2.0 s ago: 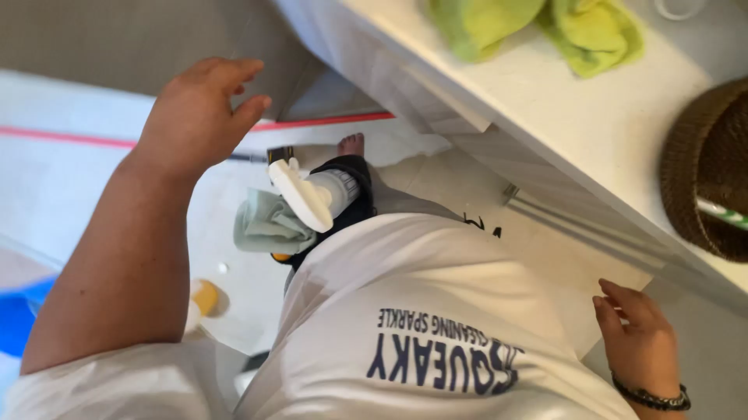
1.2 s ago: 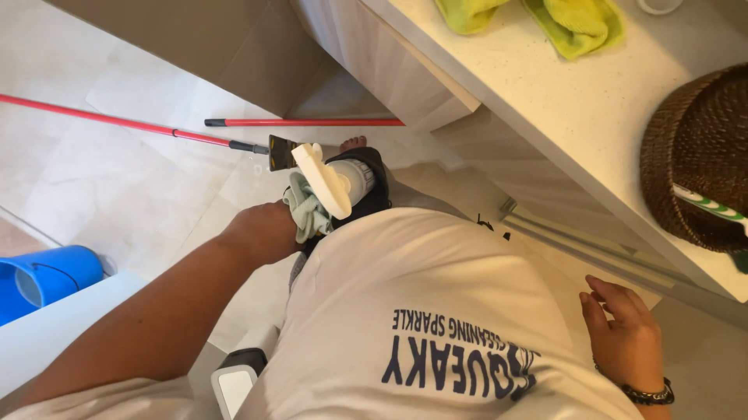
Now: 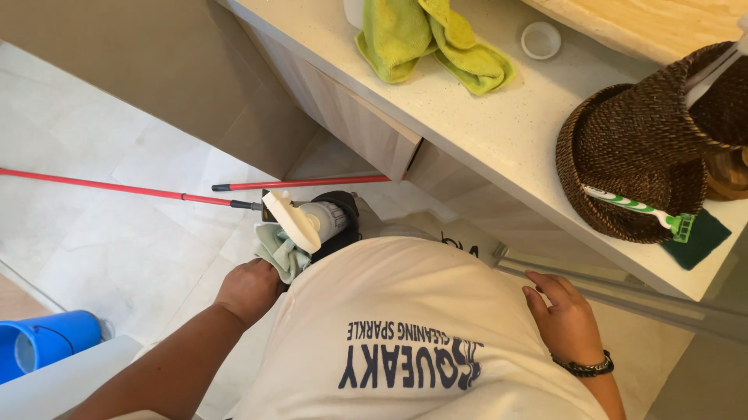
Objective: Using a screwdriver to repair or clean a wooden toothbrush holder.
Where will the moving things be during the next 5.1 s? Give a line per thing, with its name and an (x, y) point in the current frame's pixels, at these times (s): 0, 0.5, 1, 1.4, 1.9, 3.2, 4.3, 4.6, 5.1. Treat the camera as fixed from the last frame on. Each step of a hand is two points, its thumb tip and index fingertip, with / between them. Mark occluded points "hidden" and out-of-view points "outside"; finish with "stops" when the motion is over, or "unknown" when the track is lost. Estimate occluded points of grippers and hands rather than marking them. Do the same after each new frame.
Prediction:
black and yellow screwdriver: hidden hidden (272, 261) (258, 273) (238, 291) (492, 132) (351, 62) (347, 75) (354, 47)
white toothbrush holder with wooden top: (354, 12) (354, 12) (354, 12) (354, 12) (354, 12) (386, 67) (368, 91) stops
left hand: (282, 282)/(277, 278) (283, 281)/(281, 270) (273, 247)/(262, 242) (279, 289)/(275, 283) (218, 312)/(216, 308) (362, 97)/(387, 14) (349, 115)/(356, 39) (348, 114)/(360, 40) (350, 120)/(360, 38)
right hand: (526, 291)/(529, 273) (518, 288)/(520, 270) (524, 280)/(525, 261) (511, 279)/(513, 260) (496, 275)/(501, 256) (508, 188)/(541, 122) (338, 97)/(360, 52) (329, 109)/(344, 76) (337, 71)/(366, 40)

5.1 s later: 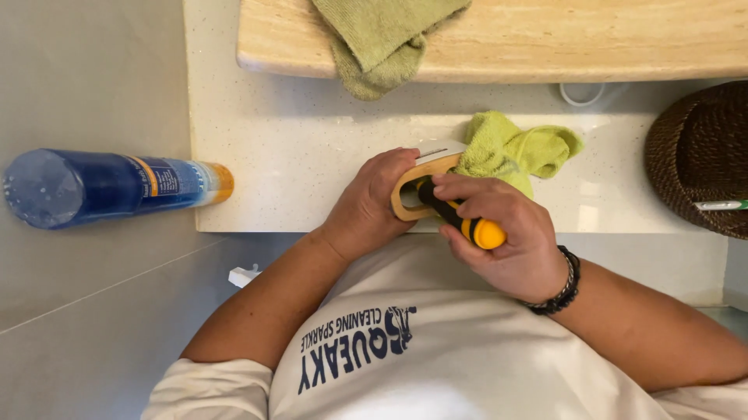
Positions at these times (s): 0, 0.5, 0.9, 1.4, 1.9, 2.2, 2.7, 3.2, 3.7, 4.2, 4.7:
black and yellow screwdriver: (448, 210) (442, 212) (447, 187) (449, 179) (451, 208) (444, 200) (436, 215) (450, 200) (440, 216) (442, 196) outside
white toothbrush holder with wooden top: (425, 183) (424, 177) (420, 174) (428, 188) (428, 191) (427, 196) (437, 189) (439, 188) (441, 180) (437, 190) (443, 182)
left hand: (425, 213)/(414, 162) (429, 209)/(416, 151) (428, 206)/(411, 148) (430, 215)/(425, 156) (427, 221)/(420, 159) (428, 222)/(415, 163) (432, 219)/(416, 169) (438, 219)/(420, 164) (440, 218)/(427, 164) (437, 217)/(423, 160) (434, 219)/(427, 155)
right hand: (439, 230)/(464, 209) (432, 227)/(432, 205) (433, 189)/(454, 168) (436, 181)/(461, 168) (460, 234)/(439, 198) (447, 226)/(432, 196) (443, 244)/(443, 223) (444, 213)/(457, 185) (438, 227)/(438, 212) (440, 226)/(444, 211) (644, 209)/(650, 160)

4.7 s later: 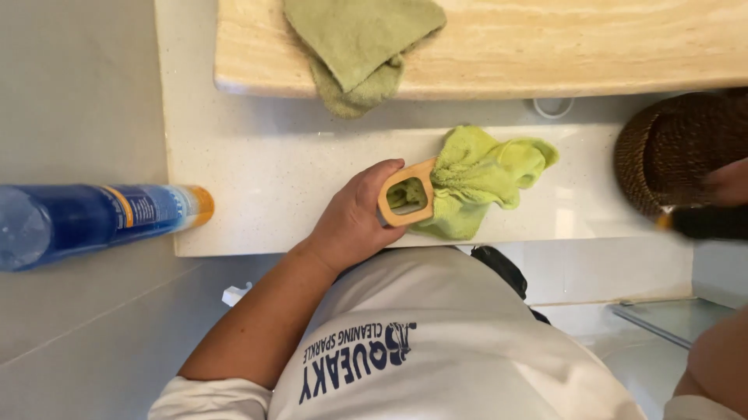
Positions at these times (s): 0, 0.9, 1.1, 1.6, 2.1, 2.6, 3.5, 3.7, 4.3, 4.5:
black and yellow screwdriver: (701, 222) hidden hidden (561, 259) (544, 206) outside (521, 192) (509, 186) (446, 188) (449, 195)
white toothbrush holder with wooden top: (415, 191) (403, 198) (402, 196) (409, 195) (434, 186) hidden hidden (398, 198) (404, 196) (403, 209)
lime green cloth: (479, 177) hidden hidden (496, 162) (491, 174) (531, 208) (502, 213) (466, 209) (459, 188) (447, 183)
left hand: (408, 228)/(397, 166) (398, 228)/(373, 187) (392, 228)/(364, 186) (401, 233)/(373, 179) (421, 207)/(416, 181) (473, 171)/(496, 161) (458, 204)/(488, 165) (397, 246)/(357, 143) (407, 232)/(378, 160) (406, 239)/(384, 173)

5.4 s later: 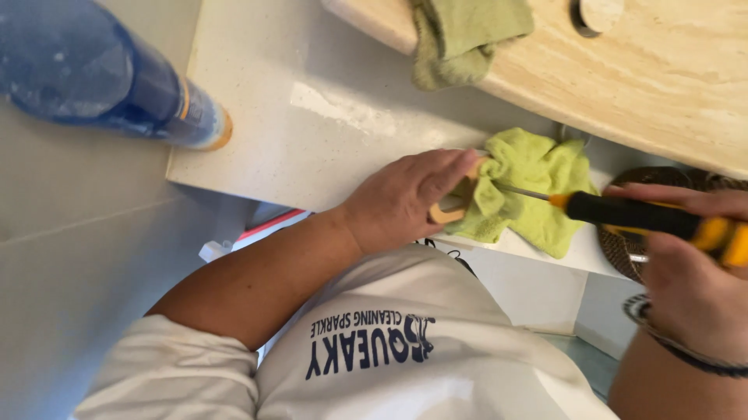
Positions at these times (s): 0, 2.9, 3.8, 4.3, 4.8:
black and yellow screwdriver: (619, 213) hidden (526, 226) (458, 206) (445, 197)
white toothbrush holder with wooden top: (458, 196) (366, 158) (397, 189) (406, 208) (402, 212)
lime green cloth: (526, 192) (526, 192) (526, 192) (452, 212) (456, 193)
left hand: (449, 228)/(473, 156) (316, 384)/(286, 347) (396, 251)/(407, 141) (394, 249)/(403, 147) (387, 245)/(398, 144)

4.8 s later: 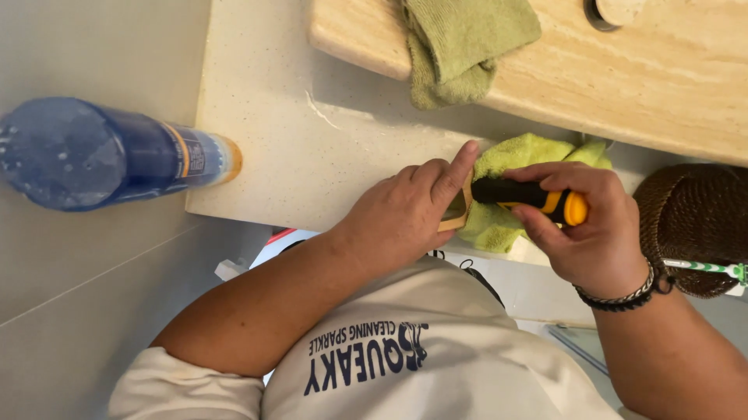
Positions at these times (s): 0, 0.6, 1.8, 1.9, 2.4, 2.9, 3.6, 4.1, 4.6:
black and yellow screwdriver: (514, 194) (518, 185) (516, 183) (518, 181) (515, 174) (521, 175) (533, 167) (524, 174) (506, 183)
lime green cloth: (520, 187) (521, 186) (518, 168) (518, 166) (516, 154) (519, 155) (531, 156) (535, 151) (542, 138)
left hand: (448, 237)/(468, 142) (449, 231)/(468, 139) (452, 235)/(456, 141) (452, 234)/(457, 141) (458, 232)/(462, 146) (456, 234)/(467, 156) (456, 237)/(447, 156) (459, 229)/(447, 169) (461, 222)/(449, 167)
right hand: (515, 208)/(555, 181) (516, 200)/(545, 179) (518, 204)/(531, 170) (521, 197)/(541, 162) (515, 188)/(535, 154) (521, 187)/(548, 154) (547, 169)/(558, 153) (514, 174)/(531, 158) (483, 189)/(502, 160)

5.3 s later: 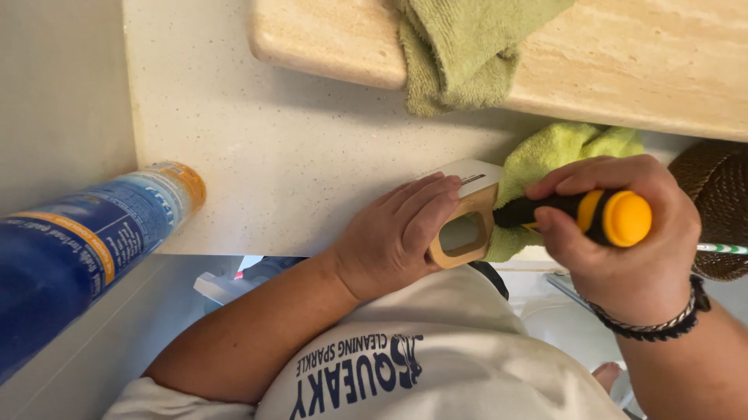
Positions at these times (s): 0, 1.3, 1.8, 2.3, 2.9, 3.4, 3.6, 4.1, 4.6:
black and yellow screwdriver: (552, 212) (571, 243) (546, 258) (569, 254) (557, 332) (643, 292) (671, 239) (647, 321) (525, 268)
white toothbrush holder with wooden top: (467, 216) (476, 221) (484, 219) (478, 234) (480, 238) (487, 242) (483, 237) (466, 245) (495, 233)
lime green cloth: (561, 163) (559, 188) (557, 183) (560, 195) (567, 217) (567, 217) (567, 217) (567, 217) (580, 225)
left hand: (464, 253)/(452, 195) (445, 263)/(468, 205) (458, 254)/(474, 199) (453, 267)/(468, 227) (457, 260)/(470, 233) (449, 259)/(477, 231) (445, 261)/(475, 218) (447, 274)/(478, 218) (496, 270)/(511, 237)
right hand: (543, 207)/(580, 184) (595, 242)/(632, 218) (515, 257)/(565, 250) (604, 254)/(629, 244) (545, 348)/(601, 333) (655, 296)/(689, 266) outside (614, 319)/(637, 296) (493, 276)/(530, 244)

